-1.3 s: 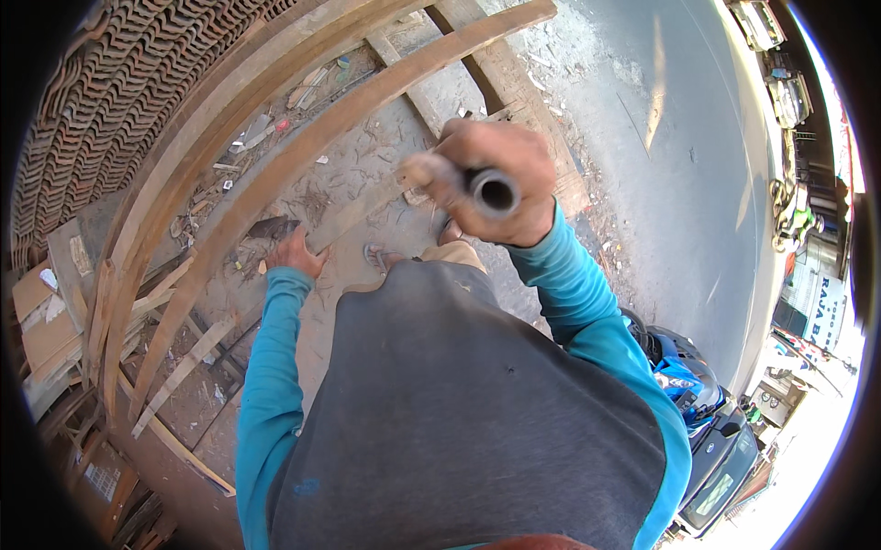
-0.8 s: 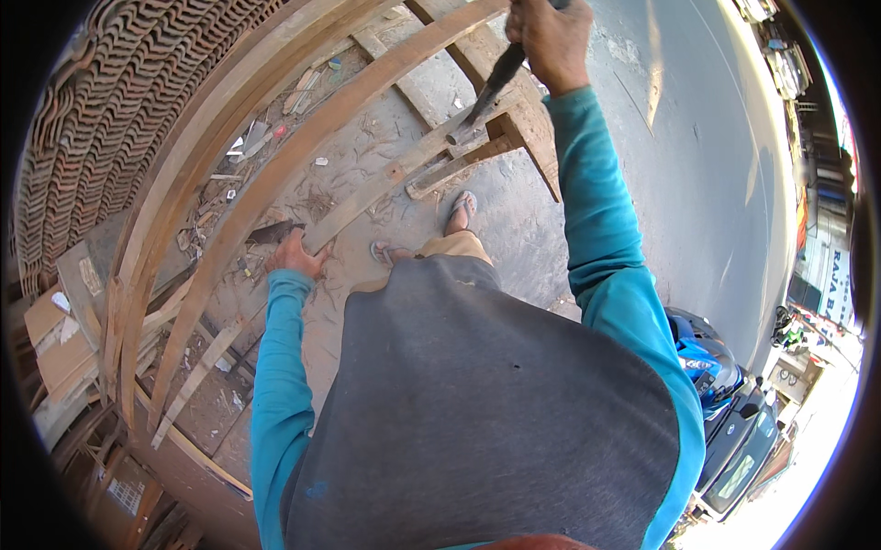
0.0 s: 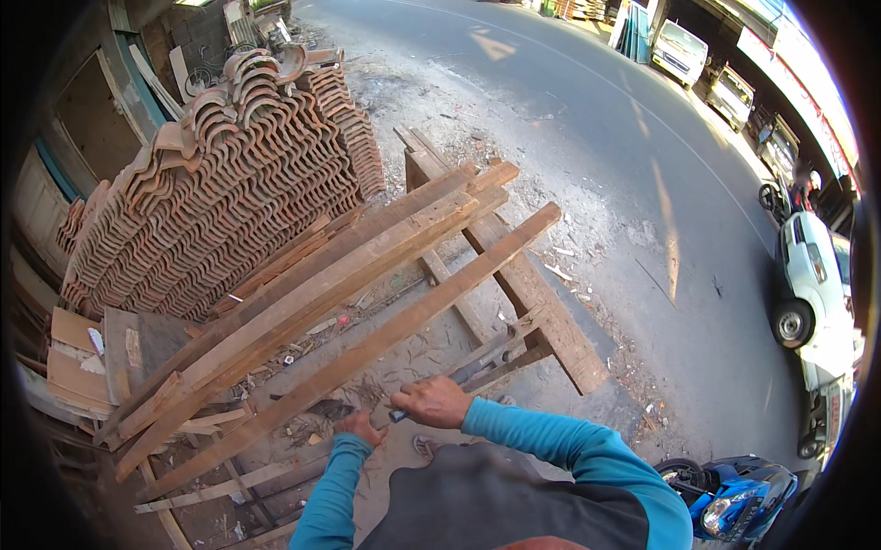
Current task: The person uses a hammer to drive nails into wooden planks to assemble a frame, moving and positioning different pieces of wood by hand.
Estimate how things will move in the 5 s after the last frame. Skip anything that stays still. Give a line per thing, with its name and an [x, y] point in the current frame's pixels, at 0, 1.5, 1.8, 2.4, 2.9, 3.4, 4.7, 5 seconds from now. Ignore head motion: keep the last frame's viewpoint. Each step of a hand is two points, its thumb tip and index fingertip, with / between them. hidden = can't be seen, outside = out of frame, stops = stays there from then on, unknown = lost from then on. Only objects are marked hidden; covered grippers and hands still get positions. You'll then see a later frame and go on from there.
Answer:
claw hammer with dark handle: [458, 378] [537, 380] [536, 380] [552, 293] [540, 281] [490, 289] [485, 408] [480, 381]
long pale-edged wooden plank: [344, 443] [390, 402] [390, 402] [390, 402] [383, 409] [377, 413] [341, 427] [341, 427]
left hand: [387, 430]/[368, 412] [483, 422]/[484, 408] [481, 402]/[475, 391] [411, 451]/[397, 432] [375, 429]/[353, 405] [378, 425]/[360, 410] [469, 413]/[470, 396] [462, 423]/[436, 395]
right hand: [407, 408]/[405, 401] [586, 276]/[579, 299] [568, 268]/[565, 290] [594, 214]/[590, 231] [545, 209]/[548, 232] [485, 263]/[504, 275] [564, 287]/[541, 317] [574, 290]/[557, 316]

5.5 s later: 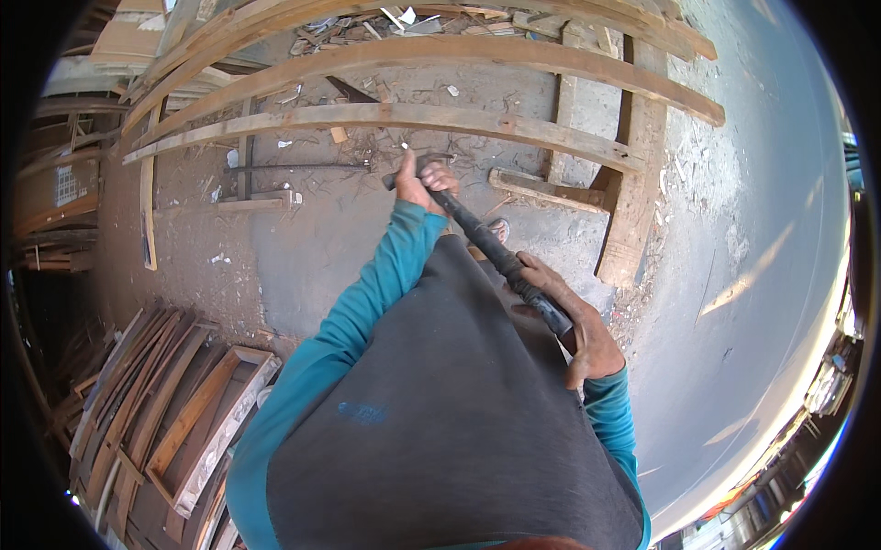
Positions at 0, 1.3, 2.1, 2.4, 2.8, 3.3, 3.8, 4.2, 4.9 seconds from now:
claw hammer with dark handle: [489, 247] [614, 237] [517, 187] [525, 178] [519, 185] [238, 125] [271, 137] [246, 97] [213, 137]
long pale-edged wooden plank: [372, 114] [382, 130] [377, 130] [361, 108] [361, 108] [361, 108] [345, 128] [319, 128] [308, 136]
left hand: [402, 148]/[432, 149] [370, 134]/[356, 109] [374, 137]/[365, 105] [380, 138]/[366, 104] [329, 230]/[317, 218] [225, 141]/[233, 150] [213, 122]/[212, 144] [208, 125]/[211, 132] [203, 161]/[214, 146]
right hand: [569, 379]/[534, 265] [546, 199]/[552, 208] [492, 206]/[509, 212] [503, 203]/[522, 204] [496, 196]/[518, 194] [231, 161]/[251, 158] [267, 156]/[289, 160] [237, 120]/[256, 126] [205, 152]/[222, 151]

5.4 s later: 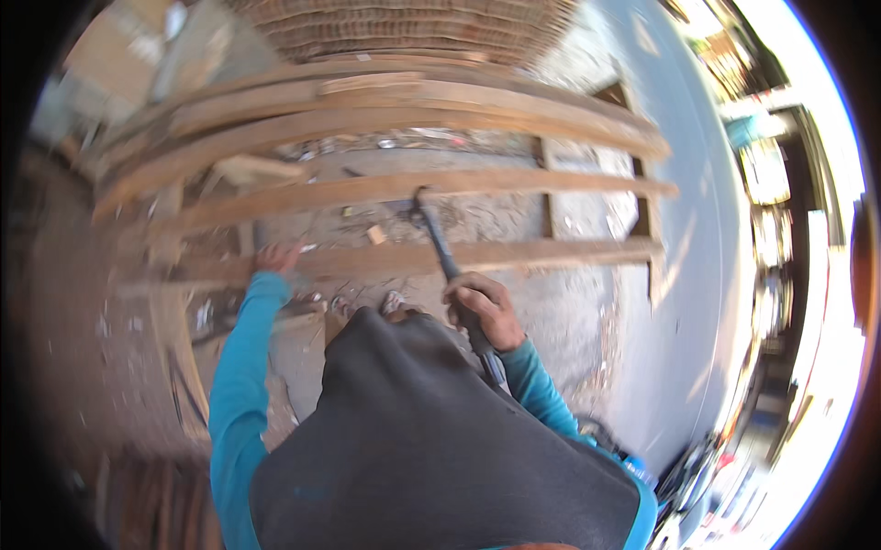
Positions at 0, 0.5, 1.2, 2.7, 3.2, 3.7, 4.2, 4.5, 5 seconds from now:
claw hammer with dark handle: [453, 275] [514, 320] [506, 277] [87, 320] [62, 305] [96, 334] [206, 205] [425, 188] [478, 245]
long pale-edged wooden plank: [385, 260] [419, 270] [389, 250] [334, 249] [508, 264] [322, 263] [331, 255] stops
left hand: [298, 272]/[308, 249] [288, 309]/[286, 281] [372, 281]/[357, 256] [252, 267]/[227, 280] [245, 277]/[224, 291] [246, 265]/[227, 278] [269, 309]/[270, 314] [323, 159]/[308, 137] [348, 127]/[338, 106]
right hand: [467, 293]/[448, 288] [503, 329]/[498, 299] [515, 249]/[512, 230] [68, 302]/[78, 295] [86, 317]/[96, 309] [85, 323]/[103, 319] [130, 267]/[137, 256] [390, 183]/[410, 190] [460, 241]/[465, 259]

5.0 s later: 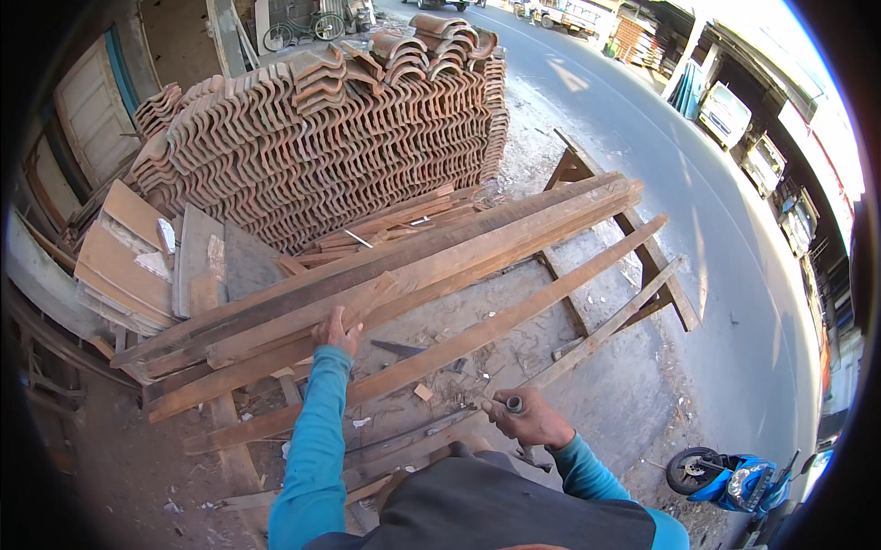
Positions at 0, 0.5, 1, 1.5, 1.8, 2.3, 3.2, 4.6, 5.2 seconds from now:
claw hammer with dark handle: [504, 404] [344, 495] outside [177, 526] [193, 538] [191, 532] [239, 507] [244, 539] [182, 526]
short wooden block: [361, 301] [305, 485] [278, 462] [300, 450] [302, 449] [307, 481] [298, 493] [270, 466] [294, 449]
left hand: [359, 331]/[343, 315] [307, 514]/[288, 513] [270, 516]/[256, 516] [280, 506]/[269, 506] [279, 510]/[267, 508] [282, 515]/[266, 512] [289, 524]/[269, 520] [271, 515]/[257, 517] [272, 512]/[258, 508]
right hand: [488, 409]/[498, 418] [326, 498]/[351, 496] [156, 536]/[172, 536] [134, 512]/[147, 514] [158, 515]/[174, 516] [176, 527]/[191, 526] [239, 477]/[247, 481] [203, 514]/[222, 515] [142, 524]/[149, 513]

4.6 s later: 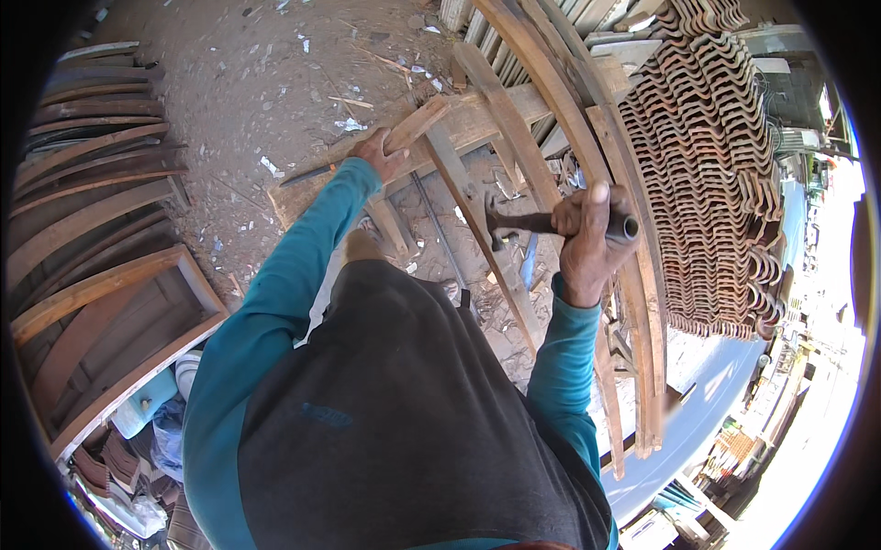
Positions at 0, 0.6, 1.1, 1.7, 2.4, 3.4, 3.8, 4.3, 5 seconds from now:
claw hammer with dark handle: [541, 223] [412, 46] [417, 38] [423, 63] [499, 82] [611, 402] [586, 467] [588, 477] [549, 492]
short wooden block: [414, 125] [414, 134] [422, 139] [423, 143] [406, 149] [564, 263] [585, 297] [418, 333] [546, 446]
left hand: [408, 156]/[385, 130] [408, 155]/[401, 133] [410, 160]/[406, 139] [402, 163]/[409, 137] [397, 169]/[391, 143] [549, 284]/[535, 270] [554, 322]/[571, 285] [402, 356]/[396, 336] [529, 453]/[539, 436]
right hand: [600, 183]/[586, 203] outside outside [415, 10]/[439, 30] [449, 48]/[466, 79] [608, 422]/[596, 426] [602, 486]/[589, 484] [598, 489]/[590, 482] [557, 484]/[561, 477]

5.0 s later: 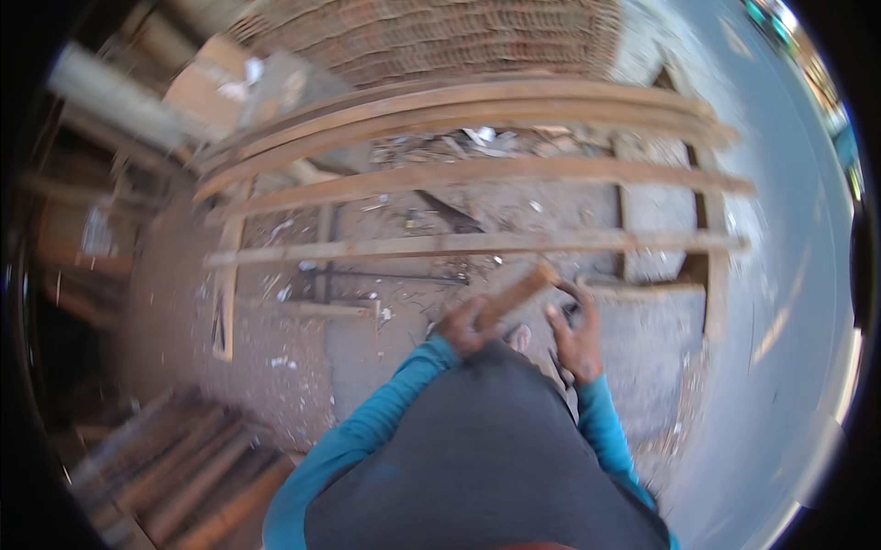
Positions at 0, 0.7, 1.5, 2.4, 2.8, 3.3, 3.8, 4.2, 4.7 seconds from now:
claw hammer with dark handle: [564, 337] [616, 335] [597, 283] [609, 225] [587, 218] [618, 253] [617, 256] [639, 228] [677, 259]
long pale-edged wooden plank: [468, 245] [468, 245] [493, 274] [464, 226] [537, 188] stops
short wooden block: [516, 294] [599, 306] [578, 261] [570, 215] [566, 198] [596, 227] [595, 228] [614, 203] [513, 78]
long thick wooden beam: [475, 94] [475, 94] [475, 94] [475, 94] [475, 94] [524, 110] [544, 194] [506, 175] [506, 175]
left hand: [500, 323]/[487, 296] [401, 275]/[428, 281] [388, 258]/[408, 253] [393, 204]/[411, 204] [468, 116]/[458, 86] [465, 121]/[469, 94] [488, 213]/[494, 179] [601, 234]/[615, 188] [492, 96]/[497, 73]
right hand: [547, 316]/[555, 301] [613, 310]/[619, 309] [593, 260]/[597, 262] [590, 220]/[597, 214] [574, 210]/[584, 201] [604, 238]/[615, 242] [601, 244]/[614, 245] [617, 212]/[629, 214] [679, 229]/[673, 236]

